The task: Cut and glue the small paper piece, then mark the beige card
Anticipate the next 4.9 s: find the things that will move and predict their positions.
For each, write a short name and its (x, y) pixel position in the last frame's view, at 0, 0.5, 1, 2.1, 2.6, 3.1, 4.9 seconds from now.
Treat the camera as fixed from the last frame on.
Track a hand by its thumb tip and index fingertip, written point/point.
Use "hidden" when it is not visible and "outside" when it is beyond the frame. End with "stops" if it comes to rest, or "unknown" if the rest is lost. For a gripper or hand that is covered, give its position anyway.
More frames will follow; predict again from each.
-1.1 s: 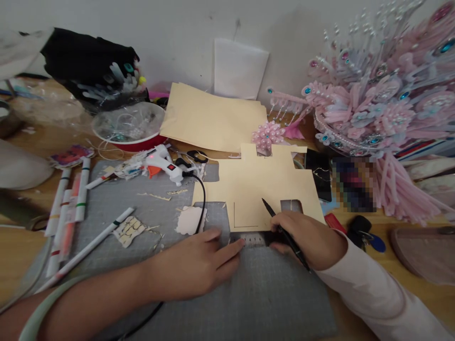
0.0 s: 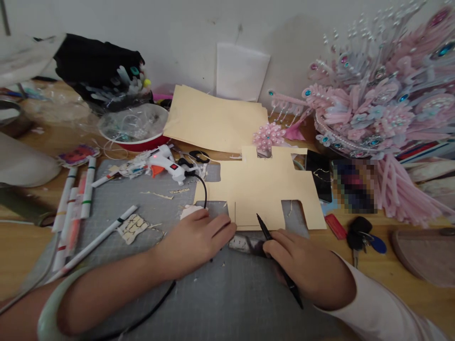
black pen: (279, 260) (292, 260) hidden (273, 221) (266, 226) (265, 227) (287, 196)
steel ruler: (262, 247) (268, 250) hidden (258, 219) (256, 220) (253, 222) (242, 231)
beige card with cut-out notches: (260, 190) (259, 189) (256, 195) (253, 197) (254, 197) (256, 197) (245, 203)
left hand: (223, 233)/(230, 231) (223, 225)/(228, 225) (220, 241)/(220, 240) (227, 275)/(247, 269) (229, 272)/(248, 261) (230, 271)/(252, 265) (217, 225)/(216, 216)
right hand: (275, 252)/(269, 259) (286, 245)/(278, 257) unknown

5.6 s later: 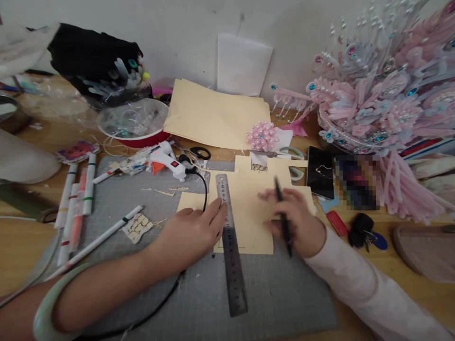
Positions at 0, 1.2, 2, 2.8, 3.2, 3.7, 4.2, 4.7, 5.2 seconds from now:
black pen: (283, 217) (259, 239) (262, 238) (271, 224) (262, 230) (272, 221) (275, 208) stops
steel ruler: (230, 240) (235, 241) (244, 245) (246, 245) (249, 243) (257, 231) (259, 212) (259, 205) (258, 202)
left hand: (218, 222)/(225, 208) (210, 221)/(230, 202) (209, 224)/(228, 201) (209, 223)/(233, 207) (208, 225)/(235, 204) (207, 224)/(231, 203) stops
right hand: (268, 219)/(271, 214) (244, 249)/(245, 238) (244, 253)/(247, 238) (254, 229)/(258, 221) (246, 251)/(249, 230) (252, 234)/(260, 219) (257, 215)/(262, 206) (253, 230)/(262, 208) (253, 225)/(261, 206)

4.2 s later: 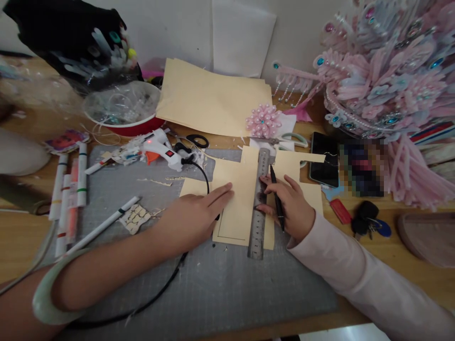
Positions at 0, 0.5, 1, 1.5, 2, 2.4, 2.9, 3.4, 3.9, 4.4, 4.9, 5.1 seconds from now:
black pen: (277, 197) (276, 198) (276, 197) (275, 197) (273, 197) (272, 196) (272, 196) (271, 195) (271, 196) (274, 195) (284, 213) (279, 217)
steel ruler: (260, 202) (260, 195) (259, 192) (259, 191) (258, 191) stops
left hand: (210, 214)/(231, 194) (211, 214)/(231, 195) (210, 214)/(231, 194) (210, 213)/(231, 195) (210, 213)/(231, 195) (212, 214)/(232, 195) (232, 276)/(243, 268) (229, 275)/(252, 261) (231, 274)/(254, 257) stops
right hand: (258, 204)/(264, 196) (254, 220)/(264, 197) (254, 215)/(262, 196) (255, 214)/(261, 195) (253, 214)/(259, 196) (254, 213)/(257, 195) (253, 214)/(258, 195) (253, 211)/(256, 195) (253, 212)/(257, 196) (259, 202)/(258, 191) (260, 219)/(256, 219) (257, 224)/(253, 224)

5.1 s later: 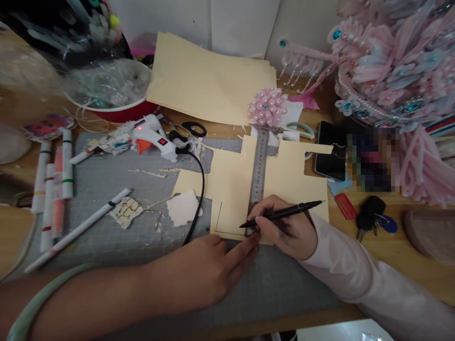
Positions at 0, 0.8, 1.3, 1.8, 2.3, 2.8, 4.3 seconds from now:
black pen: (282, 213) (280, 216) (282, 211) (286, 204) (288, 202) (289, 202) (296, 222)
steel ruler: (258, 180) (258, 180) (258, 180) (257, 181) (258, 180) (258, 182) (260, 235)
left hand: (227, 268)/(254, 252) (227, 269)/(254, 252) (225, 267)/(255, 251) (225, 267)/(254, 252) (227, 269)/(254, 252) (227, 267)/(255, 250) (226, 309)/(240, 296)
right hand: (257, 220)/(253, 220) (258, 223)/(252, 223) (259, 216)/(253, 216) (261, 204)/(257, 205) (263, 202)/(259, 201) (264, 202)/(259, 202) (271, 225)/(271, 220)

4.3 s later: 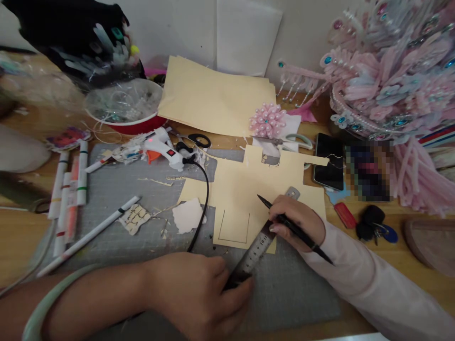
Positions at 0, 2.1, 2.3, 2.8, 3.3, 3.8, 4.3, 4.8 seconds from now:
black pen: (295, 229) (294, 236) (295, 236) (295, 237) (295, 237) (296, 241) stops
left hand: (229, 316)/(242, 304) (237, 278)/(251, 265) stops
right hand: (272, 231)/(272, 227) (263, 232)/(274, 233) (262, 233)/(273, 235) (263, 232)/(273, 234) (263, 232)/(271, 234) (263, 238)/(272, 238) (265, 241)/(271, 245) (263, 242)/(273, 242)

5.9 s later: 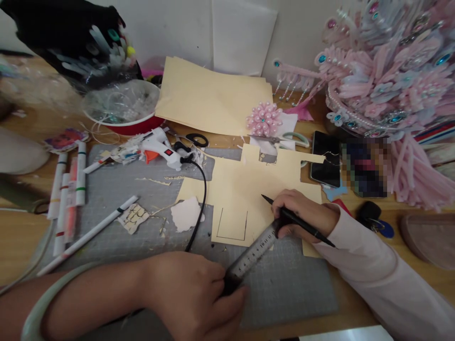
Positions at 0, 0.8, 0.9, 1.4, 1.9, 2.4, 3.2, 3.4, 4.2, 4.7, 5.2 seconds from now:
black pen: (298, 221) (297, 232) (298, 233) (298, 220) (294, 234) (292, 238) (300, 226) (294, 223) (264, 211) (261, 212) (260, 213)
steel ruler: (257, 250) (259, 251) (258, 253) (241, 217) (243, 221) stops
left hand: (227, 324)/(237, 311) (230, 289)/(245, 273) (229, 281)/(245, 272) (229, 252)/(241, 238) (232, 249)/(238, 228) stops
right hand: (270, 237)/(278, 219) (274, 236)/(278, 225) (276, 237)/(279, 227) (276, 214)/(280, 208) (277, 229)/(274, 221) (278, 230)/(272, 227) (275, 213)/(266, 205) (274, 217)/(258, 206) (257, 216)/(247, 209) stops

